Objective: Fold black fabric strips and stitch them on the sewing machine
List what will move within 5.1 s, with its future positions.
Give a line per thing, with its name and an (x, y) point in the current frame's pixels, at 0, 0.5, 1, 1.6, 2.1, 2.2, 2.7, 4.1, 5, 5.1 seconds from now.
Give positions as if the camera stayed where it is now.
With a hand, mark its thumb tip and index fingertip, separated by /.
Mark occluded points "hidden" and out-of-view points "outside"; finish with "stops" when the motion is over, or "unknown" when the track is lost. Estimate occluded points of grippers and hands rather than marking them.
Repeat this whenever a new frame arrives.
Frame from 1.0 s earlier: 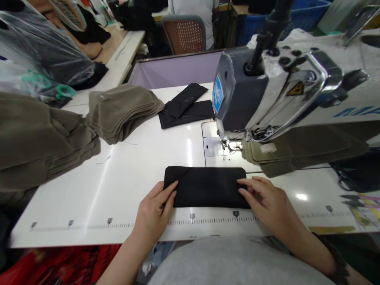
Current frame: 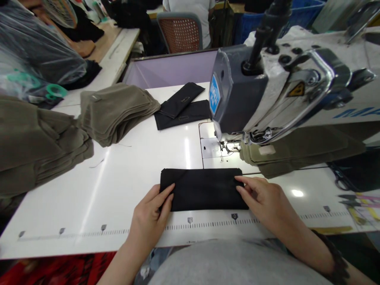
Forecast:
black and olive fabric piece: (202, 189) (207, 192) (209, 192) (207, 194) (203, 189) (203, 190) (203, 190) (208, 137) stops
left hand: (170, 195)/(176, 184) (169, 196)/(176, 186) (169, 198)/(177, 186) (172, 196)/(178, 184) (211, 197)/(203, 175) (211, 199)/(200, 173) (189, 201)/(191, 185) (227, 160)/(220, 146) (222, 165)/(222, 164) (222, 164)/(221, 162)
right hand: (241, 185)/(234, 179) (238, 187)/(235, 179) (238, 190)/(236, 182) (238, 186)/(232, 178) (210, 204)/(206, 183) (211, 204)/(205, 184) (211, 205)/(207, 181) (232, 170)/(225, 161) stops

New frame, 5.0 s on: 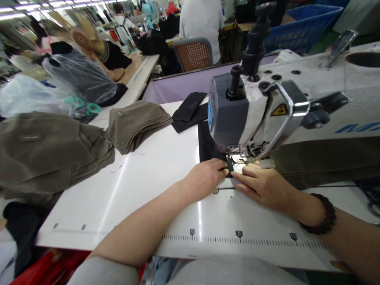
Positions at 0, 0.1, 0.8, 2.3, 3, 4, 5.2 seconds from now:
black and olive fabric piece: (212, 149) (211, 148) (206, 137) (197, 173) (195, 160) (190, 145) (210, 151)
left hand: (227, 177)/(227, 175) (226, 175)/(226, 174) (224, 163)/(223, 162) (229, 192)/(227, 187) (223, 175)/(227, 171) (202, 152)/(209, 144) (223, 177)/(223, 161)
right hand: (238, 185)/(232, 176) (238, 184)/(232, 175) (235, 177)/(231, 167) (238, 195)/(235, 189) (236, 180)/(232, 173) (236, 179)/(232, 172) (238, 185)/(233, 178)

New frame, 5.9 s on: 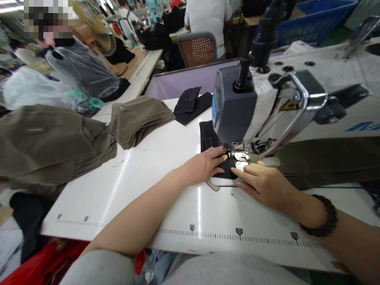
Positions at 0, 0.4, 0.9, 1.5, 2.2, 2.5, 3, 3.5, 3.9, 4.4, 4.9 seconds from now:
black and olive fabric piece: (213, 146) (212, 145) (212, 145) (208, 133) (193, 167) (196, 170) (198, 173) (198, 163) (195, 152) (196, 146) (206, 120)
left hand: (224, 171)/(227, 157) (224, 171)/(227, 157) (224, 173)/(227, 169) (223, 160)/(227, 157) (228, 180)/(224, 175) (231, 184)/(226, 179) (232, 193)/(231, 187) (226, 182)/(230, 175) (225, 168)/(227, 164) (223, 162)/(226, 159) (209, 142)/(218, 137)
right hand: (237, 181)/(232, 172) (237, 181)/(232, 171) (237, 182)/(233, 173) (236, 176)/(231, 166) (237, 177)/(231, 166) (237, 176)/(231, 166) (241, 193)/(237, 187) (237, 186)/(233, 177) (236, 179)/(232, 170) (253, 170)/(264, 169) (276, 172)/(278, 172)

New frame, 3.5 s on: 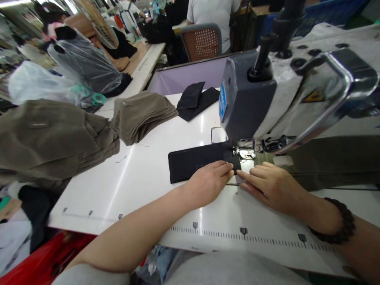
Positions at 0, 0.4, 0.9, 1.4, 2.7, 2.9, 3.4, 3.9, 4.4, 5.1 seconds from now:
black and olive fabric piece: (202, 160) (199, 149) (200, 143) (210, 115) hidden hidden hidden hidden (209, 113) (209, 113)
black and olive fabric piece: (330, 162) (330, 162) (330, 162) (343, 157) (366, 185) (355, 183) outside (252, 260) (213, 233) (215, 200)
left hand: (231, 180)/(234, 173) (230, 166)/(232, 161) (227, 159)/(231, 156) (213, 139)/(222, 133) (276, 196)/(295, 172) (266, 189)/(281, 169) (284, 224)/(315, 213) (207, 236)/(223, 218) (184, 224)/(197, 218) (184, 197)/(189, 181)
right hand: (242, 185)/(238, 176) (242, 177)/(237, 168) (260, 169)/(271, 167) (284, 171)/(286, 171) (326, 189)/(325, 199) (369, 181)/(356, 196) outside outside/(279, 251) (276, 237)/(259, 218) (260, 207)/(253, 200)

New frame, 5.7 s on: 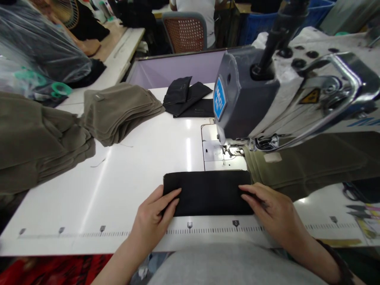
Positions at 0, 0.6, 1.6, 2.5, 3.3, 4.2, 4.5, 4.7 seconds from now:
left hand: (175, 200)/(181, 190) (174, 198)/(180, 190) (171, 199)/(177, 189) (172, 197)/(177, 186) (170, 190)/(174, 185) (212, 200)/(200, 176) (216, 203)/(203, 173) (207, 209)/(191, 172)

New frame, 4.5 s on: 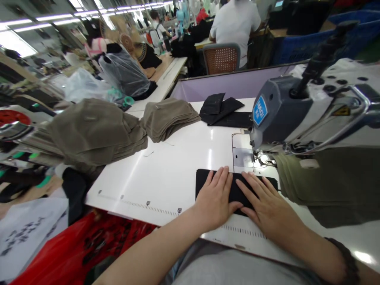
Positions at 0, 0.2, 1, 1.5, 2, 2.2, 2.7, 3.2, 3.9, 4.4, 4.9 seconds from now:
black and olive fabric piece: (236, 190) (236, 192) (242, 159) (243, 153) (242, 148) (242, 147) (241, 148) (241, 148) (235, 134) (235, 134) (226, 171)
left hand: (245, 204)/(233, 174) (236, 207)/(222, 172) (248, 170)/(242, 150) (255, 171)/(251, 156) (255, 167)/(251, 155) (255, 167)/(251, 155) (254, 166)/(251, 153) (251, 180)/(255, 173) (251, 162)/(251, 161) (252, 161)/(249, 161) (256, 187)/(254, 178)
right hand: (241, 206)/(238, 183) (242, 205)/(238, 182) (267, 188)/(256, 180) (264, 182)/(257, 173) (264, 180)/(258, 168) (264, 180)/(258, 168) (264, 179)/(257, 167) (265, 183)/(259, 177) (265, 176)/(259, 168) (265, 176)/(260, 168) (272, 184)/(264, 179)

